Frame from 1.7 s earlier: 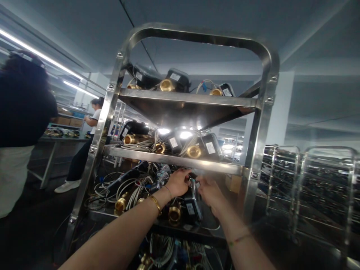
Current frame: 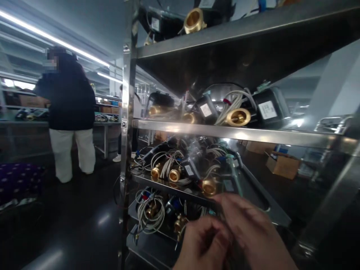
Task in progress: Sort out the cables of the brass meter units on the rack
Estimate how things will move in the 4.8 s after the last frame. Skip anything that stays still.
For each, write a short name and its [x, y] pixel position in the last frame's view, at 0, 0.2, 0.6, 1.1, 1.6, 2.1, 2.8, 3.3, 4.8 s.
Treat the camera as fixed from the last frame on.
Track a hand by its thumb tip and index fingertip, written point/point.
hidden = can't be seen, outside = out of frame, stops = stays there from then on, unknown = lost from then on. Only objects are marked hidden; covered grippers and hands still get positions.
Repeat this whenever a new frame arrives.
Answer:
thin green wire with small seal tag: hidden hidden [236, 179] [257, 197] [260, 203] [268, 206] [268, 206] [267, 207] [265, 206]
left hand: [226, 230]/[226, 241] [228, 223]/[231, 232] [239, 205]/[236, 189] [218, 165]/[215, 167] [218, 165]/[214, 168] [217, 166]/[214, 168] stops

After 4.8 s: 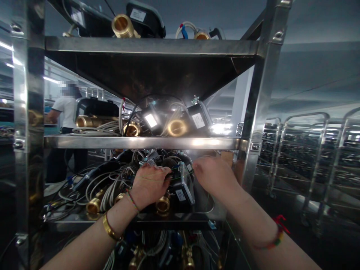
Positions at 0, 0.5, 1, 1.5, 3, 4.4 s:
thin green wire with small seal tag: [209, 208] [209, 208] [199, 201] [183, 170] [197, 175] [195, 176]
left hand: [169, 177]/[169, 176] [169, 177]/[170, 175] [173, 171]/[173, 175] [151, 146]/[155, 151] [185, 188]/[191, 190] [193, 180]/[194, 170]
right hand: [199, 166]/[196, 173] [197, 165]/[194, 170] [186, 167]/[186, 172] [189, 169]/[189, 181] [212, 169]/[198, 171] [206, 172]/[195, 177]

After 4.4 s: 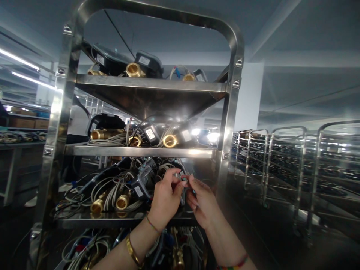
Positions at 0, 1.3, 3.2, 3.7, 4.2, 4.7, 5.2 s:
thin green wire with small seal tag: [183, 178] [175, 163] hidden hidden hidden [173, 168] [171, 169]
left hand: [182, 182]/[183, 175] [172, 169]/[176, 169] [173, 167]/[177, 164] [172, 171]/[174, 167] [170, 173]/[173, 174] [168, 174]/[171, 179] [170, 175]/[172, 180]
right hand: [190, 175]/[184, 180] [179, 166]/[176, 169] unknown

